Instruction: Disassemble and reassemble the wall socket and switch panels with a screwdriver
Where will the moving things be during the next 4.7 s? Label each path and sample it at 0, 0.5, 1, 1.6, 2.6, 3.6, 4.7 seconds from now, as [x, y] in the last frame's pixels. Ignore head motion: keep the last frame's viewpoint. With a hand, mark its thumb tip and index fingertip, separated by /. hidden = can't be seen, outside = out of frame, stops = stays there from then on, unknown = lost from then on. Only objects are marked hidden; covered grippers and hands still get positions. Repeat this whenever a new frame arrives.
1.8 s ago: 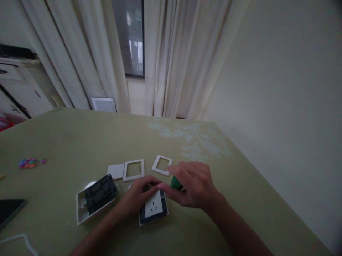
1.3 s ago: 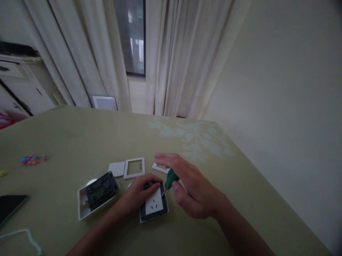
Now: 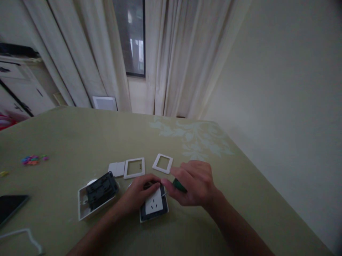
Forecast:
green-handled screwdriver: [177, 185] [170, 182] [170, 180] [177, 184] [172, 177] [173, 171] [177, 173]
right hand: [166, 180]/[166, 173] [163, 185]/[163, 169] [166, 186]/[154, 162] [164, 184]/[166, 176] [165, 189]/[164, 177] [160, 180]/[171, 167] [168, 182]/[173, 176]

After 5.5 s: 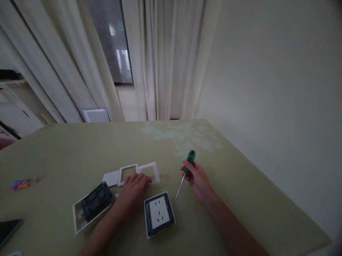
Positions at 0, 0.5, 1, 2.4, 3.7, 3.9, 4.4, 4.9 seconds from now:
green-handled screwdriver: [186, 169] [190, 168] [190, 167] [219, 159] [176, 182] [175, 185] [176, 185] [175, 189]
wall socket in white box: [159, 213] [161, 211] [160, 211] [202, 162] stops
white square cover frame: [148, 174] [163, 208] [162, 212] [204, 160] stops
black switch module: [97, 201] [97, 201] [97, 201] [97, 201] [165, 203] [161, 203] [155, 206] [159, 204]
white switch back box: [91, 212] [91, 212] [91, 212] [91, 212] [168, 211] [164, 210] [160, 203] [160, 211]
left hand: [146, 184]/[151, 184] [161, 225]/[164, 226] [156, 230]/[165, 215] [204, 169]/[205, 155] [167, 220]/[169, 189] [166, 220]/[164, 188] [164, 208]/[157, 203] [161, 213]/[156, 215]
right hand: [184, 161]/[184, 165] [186, 160]/[186, 164] [185, 160]/[186, 164] [219, 153]/[213, 154] [168, 173]/[168, 178] [167, 176]/[166, 180] [166, 177]/[168, 182] [163, 198]/[167, 192]

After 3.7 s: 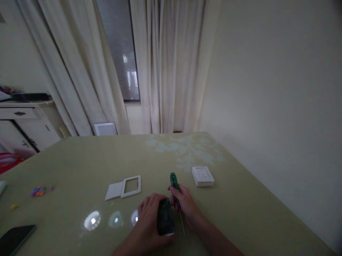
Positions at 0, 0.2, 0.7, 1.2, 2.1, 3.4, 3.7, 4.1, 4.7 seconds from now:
black switch module: [165, 217] [161, 217] [155, 218] [158, 215] [157, 215] [159, 219] stops
white switch back box: [167, 226] [164, 225] [159, 215] [159, 223] [158, 225] stops
left hand: [167, 237]/[169, 203] [166, 238]/[165, 202] [164, 222]/[157, 217] [160, 226]/[155, 228] [152, 234]/[157, 201] [151, 227]/[154, 199] [133, 192]/[133, 183] [137, 187]/[139, 188] [130, 187]/[138, 186]
right hand: [168, 186]/[168, 192] [167, 188]/[167, 194] [166, 190]/[169, 196] [162, 210]/[167, 205] [164, 203]/[166, 198] [166, 198]/[167, 196] [166, 198]/[167, 197] [166, 196]/[167, 196] [167, 194]/[168, 195]

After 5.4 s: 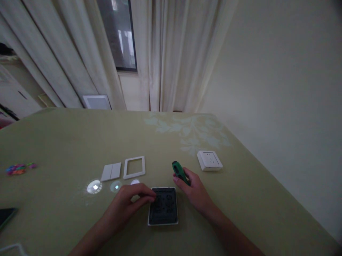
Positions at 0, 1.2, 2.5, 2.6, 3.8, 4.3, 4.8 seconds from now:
green-handled screwdriver: [183, 175] [183, 174] [164, 167] [163, 168] [153, 180] [156, 187] [159, 189]
small metal screw: [156, 197] [157, 205] [155, 201] [155, 201] hidden hidden hidden
left hand: [153, 195]/[155, 197] [157, 201]/[156, 205] [157, 216]/[161, 181] [157, 217]/[160, 181] [160, 215]/[163, 190] unknown
right hand: [174, 176]/[173, 176] [174, 176]/[174, 175] [156, 173]/[154, 152] [156, 174]/[153, 153] [150, 193]/[136, 171] [148, 195]/[141, 174] [151, 192]/[143, 167]

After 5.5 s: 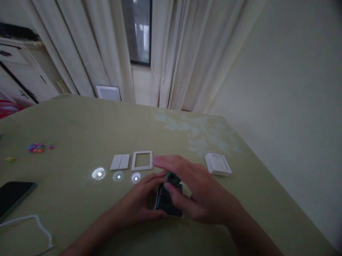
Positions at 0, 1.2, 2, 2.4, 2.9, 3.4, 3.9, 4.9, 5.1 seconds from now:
green-handled screwdriver: [172, 181] [184, 186] [178, 182] [174, 177] [172, 180] [175, 175] [174, 177] [175, 182] [198, 178]
right hand: [165, 188]/[156, 167] [165, 188]/[169, 175] [167, 183]/[166, 165] [167, 187]/[160, 157] [165, 185]/[159, 166] [163, 181]/[161, 165] [158, 187]/[162, 174] [159, 181]/[165, 177] [190, 164]/[197, 163]

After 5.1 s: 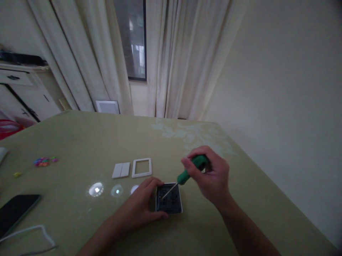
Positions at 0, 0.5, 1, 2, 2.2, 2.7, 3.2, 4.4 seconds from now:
green-handled screwdriver: [188, 174] [203, 188] [203, 188] [203, 190] stops
black switch module: [169, 198] [177, 199] stops
white switch back box: [169, 203] [180, 200] stops
small metal screw: hidden hidden [148, 163] [176, 196] hidden hidden hidden hidden
left hand: [164, 215]/[164, 187] [146, 167]/[147, 164] [147, 164]/[147, 168] [171, 192]/[173, 202] [172, 200]/[174, 203] [174, 198]/[173, 200] [175, 200]/[174, 201] [176, 193]/[175, 197]
right hand: [181, 162]/[187, 161] [206, 163]/[205, 169] [204, 162]/[203, 169] stops

